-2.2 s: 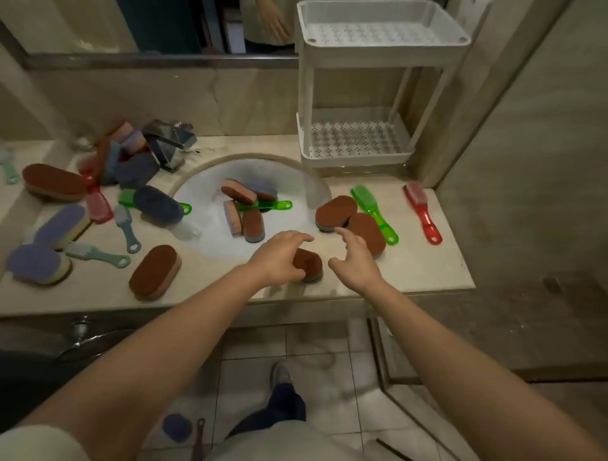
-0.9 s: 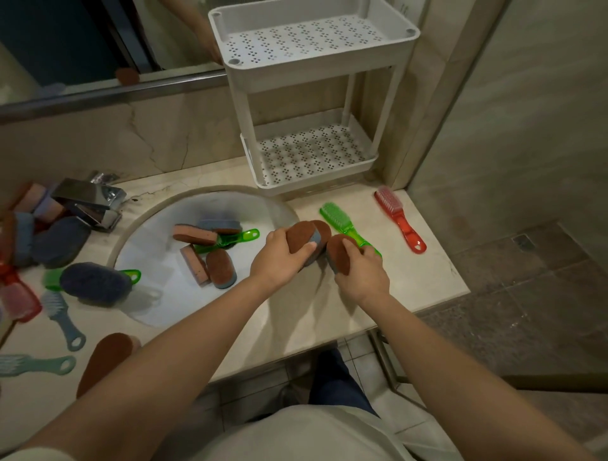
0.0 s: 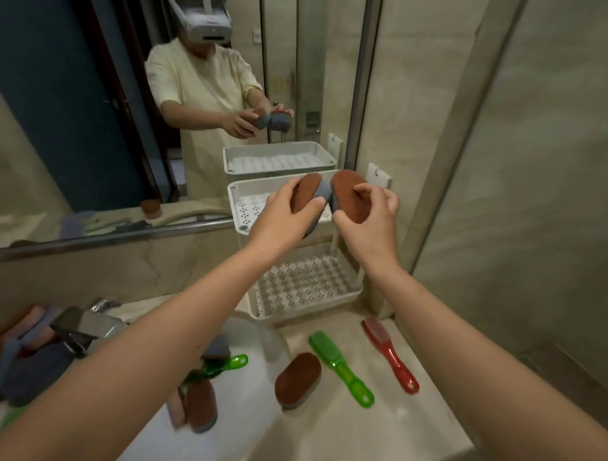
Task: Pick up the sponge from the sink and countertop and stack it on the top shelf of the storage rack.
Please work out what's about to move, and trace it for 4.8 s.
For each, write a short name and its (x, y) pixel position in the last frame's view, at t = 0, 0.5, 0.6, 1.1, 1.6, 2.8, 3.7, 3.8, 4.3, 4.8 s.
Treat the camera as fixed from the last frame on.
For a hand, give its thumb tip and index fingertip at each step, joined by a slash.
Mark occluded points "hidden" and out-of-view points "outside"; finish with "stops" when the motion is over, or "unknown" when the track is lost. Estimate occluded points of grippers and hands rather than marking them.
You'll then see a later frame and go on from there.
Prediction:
brown and blue oval sponge: (349, 195) (335, 179) (333, 182) (332, 184) (334, 184) (338, 190) stops
brown and blue oval sponge: (298, 380) (298, 380) (298, 380) (298, 380) (298, 380) (298, 380) (298, 377) (291, 376) (194, 400) (152, 385)
left hand: (322, 197)/(305, 175) (321, 199)/(307, 180) (323, 200)/(306, 184) (326, 197)/(300, 174) (331, 199)/(305, 180) (288, 275)/(296, 257) (310, 398)/(292, 369) (303, 397)/(279, 363) (212, 405)/(176, 399) (156, 380)/(137, 392)
right hand: (337, 213)/(352, 190) (332, 190)/(339, 167) (331, 192)/(336, 170) (331, 196)/(333, 178) (342, 195)/(334, 174) (315, 282)/(306, 266) (311, 381)/(306, 348) (304, 372)/(297, 347) (216, 380)/(210, 369) (168, 372)/(160, 364)

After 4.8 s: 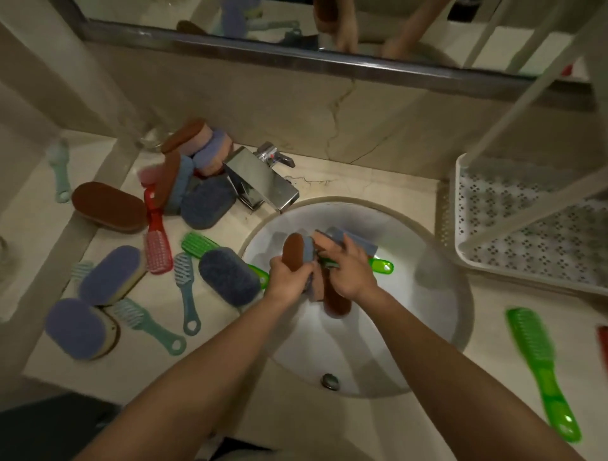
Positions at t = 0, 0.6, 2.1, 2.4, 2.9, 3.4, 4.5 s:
brown and blue oval sponge: (297, 252) (309, 238) outside outside outside outside outside
brown and pink oval sponge: (325, 243) (348, 245) outside outside outside outside outside
left hand: (312, 263)/(289, 260) (323, 247)/(300, 244) outside outside outside outside (365, 278)/(368, 260)
right hand: (327, 262)/(317, 246) (345, 253)/(350, 238) outside outside outside outside (434, 297)/(414, 272)

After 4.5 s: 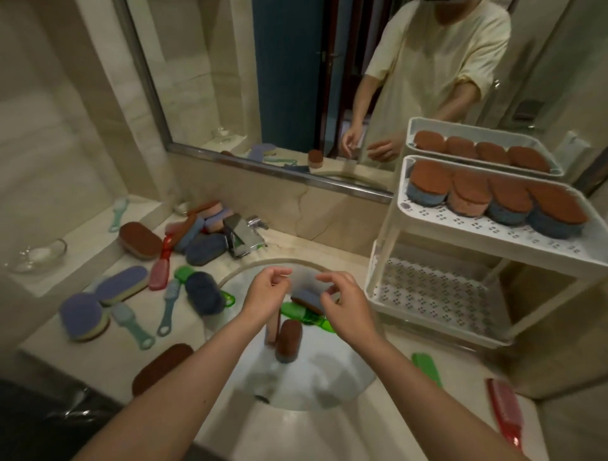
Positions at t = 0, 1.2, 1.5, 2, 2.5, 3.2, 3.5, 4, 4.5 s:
brown and pink oval sponge: (273, 328) (274, 311) (273, 311) (282, 303) (314, 272) (446, 180) (509, 160) (482, 206) (479, 215)
brown and blue oval sponge: (289, 340) (288, 333) (288, 333) (308, 313) (347, 295) (521, 211) (575, 192) (538, 222) (536, 227)
left hand: (289, 283)/(292, 273) (280, 323)/(266, 301) (272, 318)/(262, 301) (270, 299)/(279, 297) (298, 280)/(305, 259) (470, 162)/(436, 158) (510, 175)/(505, 131) (477, 208)/(496, 181) (482, 204)/(487, 185)
right hand: (325, 294)/(314, 277) (282, 334)/(308, 330) (288, 331)/(308, 325) (318, 304)/(310, 301) (341, 280)/(334, 282) (509, 191)/(496, 191) (564, 200)/(563, 152) (541, 226)/(526, 193) (536, 218)/(519, 197)

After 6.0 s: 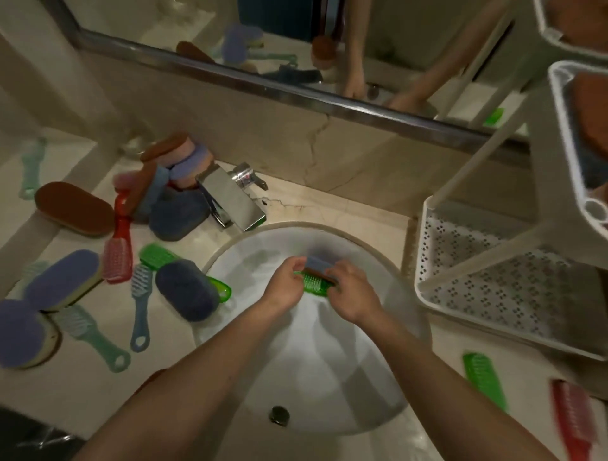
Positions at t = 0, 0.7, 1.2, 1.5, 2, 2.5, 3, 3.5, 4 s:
brown and blue oval sponge: (318, 267) (321, 261) (307, 287) (263, 297) (158, 301) (162, 292) (187, 262) (338, 207) outside
dark blue and brown oval sponge: (187, 290) (187, 290) (187, 290) (187, 290) (187, 290) (186, 293) (224, 283) (497, 304) hidden
left hand: (294, 280)/(303, 263) (299, 279)/(314, 258) (303, 284)/(292, 270) (258, 288)/(256, 290) (133, 292)/(123, 302) (135, 279)/(141, 292) (158, 255)/(173, 258) (314, 194)/(294, 154) outside
right hand: (332, 288)/(323, 273) (321, 281)/(315, 266) (319, 293)/(319, 280) (276, 306)/(275, 293) (201, 291)/(209, 266) (178, 287)/(195, 269) (231, 275)/(211, 252) (472, 299)/(463, 213) unknown

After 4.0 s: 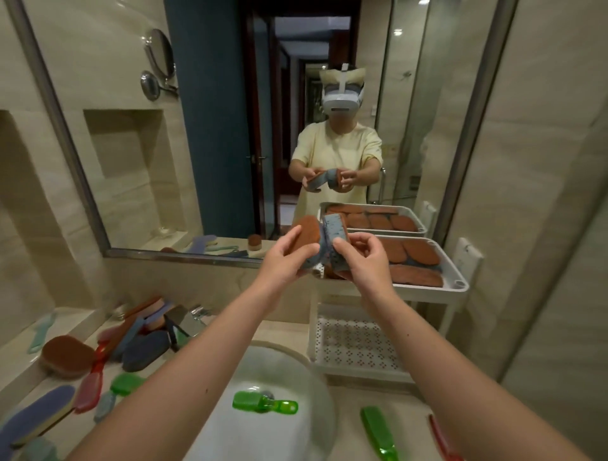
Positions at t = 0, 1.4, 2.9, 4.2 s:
brown and blue oval sponge: (307, 241) (336, 237) stops
dark blue and brown oval sponge: (335, 240) (364, 236) (359, 243) (359, 243)
left hand: (316, 245)/(301, 225) (344, 244)/(332, 224) (203, 372)/(200, 344) outside
right hand: (333, 238)/(343, 237) (357, 248)/(359, 241) (229, 353)/(220, 336) (70, 447)/(67, 438)

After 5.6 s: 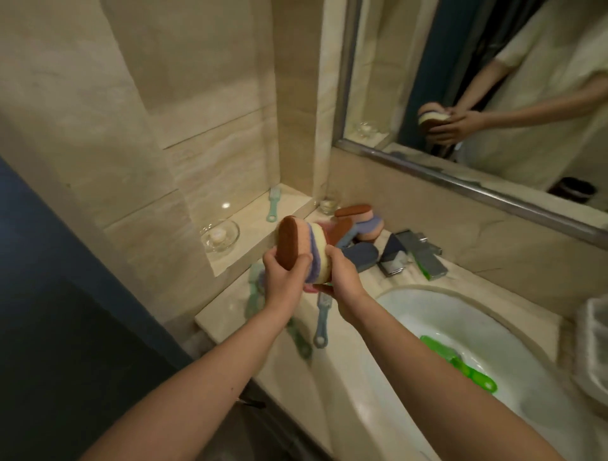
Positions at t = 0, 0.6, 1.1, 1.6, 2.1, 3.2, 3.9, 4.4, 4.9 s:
brown and pink oval sponge: (294, 243) (563, 213) outside outside outside outside outside outside hidden
purple, yellow and brown oval sponge: (319, 254) (590, 237) outside outside outside outside outside hidden hidden
left hand: (307, 257)/(284, 248) (595, 234)/(532, 209) outside outside outside outside outside (500, 282)/(507, 261) (338, 263)/(338, 248)
right hand: (327, 251)/(312, 255) (595, 247)/(565, 225) outside outside outside outside outside (544, 292)/(538, 260) (362, 264)/(358, 246)

